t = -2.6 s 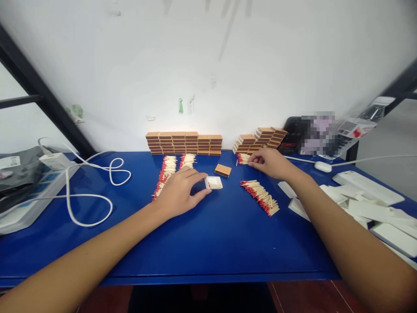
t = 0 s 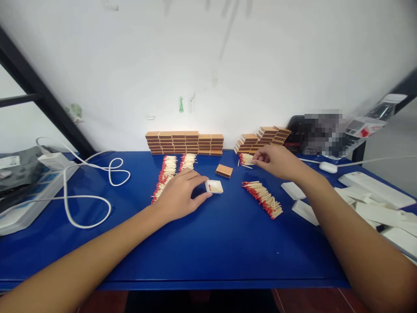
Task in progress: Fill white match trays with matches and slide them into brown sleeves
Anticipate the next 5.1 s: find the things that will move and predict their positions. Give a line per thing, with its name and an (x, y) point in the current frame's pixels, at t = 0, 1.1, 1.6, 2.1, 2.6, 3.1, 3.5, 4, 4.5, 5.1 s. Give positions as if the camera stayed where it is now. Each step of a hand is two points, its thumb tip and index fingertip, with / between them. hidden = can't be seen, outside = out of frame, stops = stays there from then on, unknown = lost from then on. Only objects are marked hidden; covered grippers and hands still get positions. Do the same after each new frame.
red-tipped match: (251, 161) (216, 186) (216, 189) hidden hidden hidden hidden hidden hidden hidden
red-tipped match: hidden hidden hidden hidden hidden (222, 181) (217, 189) (217, 185) hidden hidden
red-tipped match: hidden hidden hidden hidden hidden hidden hidden hidden (247, 164) (223, 178)
right hand: (251, 161)/(253, 164) (223, 186)/(225, 190) (219, 188)/(221, 192) (252, 164)/(251, 167) (249, 165)/(251, 168) (223, 180)/(228, 184) (216, 189)/(221, 193) (219, 189)/(224, 191) (252, 165)/(253, 167) (225, 177)/(230, 181)

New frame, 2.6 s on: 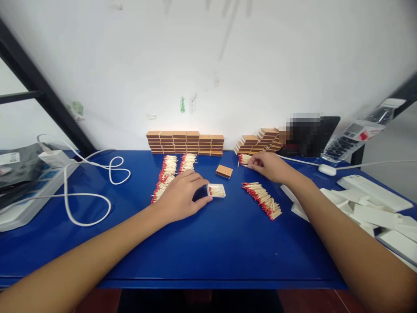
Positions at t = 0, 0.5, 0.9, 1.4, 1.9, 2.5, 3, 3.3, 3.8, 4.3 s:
red-tipped match: hidden (221, 181) (216, 189) (217, 185) hidden hidden hidden hidden hidden hidden
red-tipped match: hidden hidden hidden hidden (246, 165) (222, 179) (218, 185) (221, 180) (218, 191) hidden
right hand: (249, 166)/(250, 169) (223, 180)/(228, 184) (215, 189)/(221, 193) (219, 189)/(223, 191) (251, 166)/(252, 168) (225, 177)/(230, 182) (223, 184)/(225, 187) (226, 179)/(231, 184) (222, 190)/(224, 194) (219, 192)/(227, 195)

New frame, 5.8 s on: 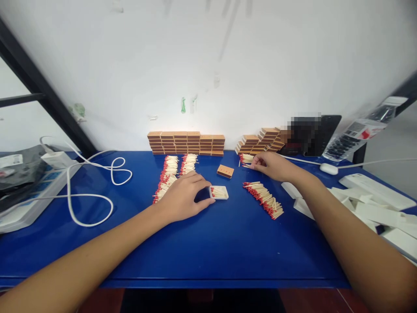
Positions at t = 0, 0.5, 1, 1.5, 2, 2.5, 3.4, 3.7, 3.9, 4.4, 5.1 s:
red-tipped match: (248, 166) (248, 169) (218, 185) (218, 189) hidden hidden hidden hidden hidden hidden hidden
right hand: (249, 166)/(253, 169) (252, 168)/(253, 172) (222, 187)/(225, 190) (221, 188)/(222, 191) (222, 190)/(221, 193) (239, 162)/(242, 166) (225, 181)/(230, 186) (221, 186)/(226, 191) (222, 188)/(226, 190) (246, 167)/(247, 166) (250, 167)/(252, 167)

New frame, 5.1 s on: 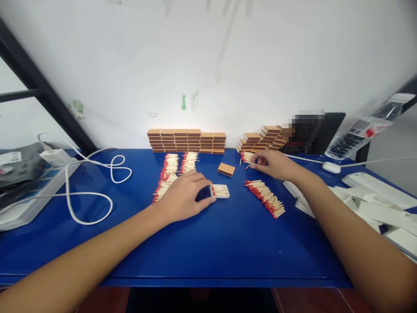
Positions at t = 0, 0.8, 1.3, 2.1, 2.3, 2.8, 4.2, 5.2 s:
red-tipped match: (248, 166) (235, 171) (220, 189) hidden hidden hidden hidden hidden
red-tipped match: hidden hidden hidden hidden (245, 170) (245, 169) (220, 185) hidden
right hand: (251, 166)/(253, 166) (238, 170)/(244, 175) (224, 189)/(228, 194) (233, 172)/(235, 175) (249, 167)/(251, 163) (249, 169)/(253, 171) (225, 184)/(230, 187) (254, 165)/(259, 165)

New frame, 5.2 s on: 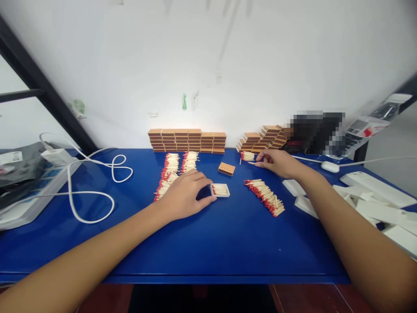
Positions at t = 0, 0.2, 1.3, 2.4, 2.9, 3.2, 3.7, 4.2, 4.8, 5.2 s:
red-tipped match: hidden hidden hidden (235, 169) (219, 185) (219, 185) hidden hidden hidden hidden
red-tipped match: hidden hidden hidden hidden hidden hidden hidden hidden (245, 164) (220, 184)
right hand: (254, 164)/(259, 164) (250, 164)/(259, 167) (252, 156)/(254, 157) (237, 168)/(243, 172) (222, 185)/(226, 187) (221, 181)/(226, 184) (252, 160)/(251, 162) (252, 163)/(255, 165) (249, 163)/(254, 167) (223, 184)/(226, 189)

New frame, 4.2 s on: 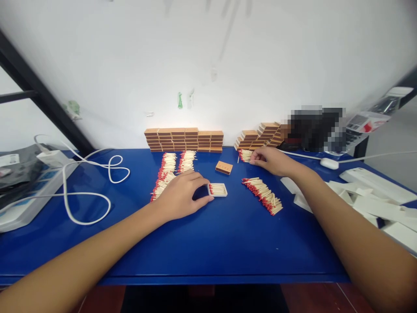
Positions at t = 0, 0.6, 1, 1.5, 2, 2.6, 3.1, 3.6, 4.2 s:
red-tipped match: hidden (243, 163) (216, 184) hidden hidden hidden hidden hidden hidden
red-tipped match: hidden hidden hidden hidden hidden (247, 162) (220, 182) (217, 189) hidden
right hand: (249, 162)/(252, 164) (246, 162)/(251, 166) (219, 184)/(223, 189) (246, 155)/(247, 158) (251, 161)/(251, 164) (251, 164)/(255, 169) (224, 181)/(229, 188) (222, 189)/(226, 194) (252, 163)/(252, 165)

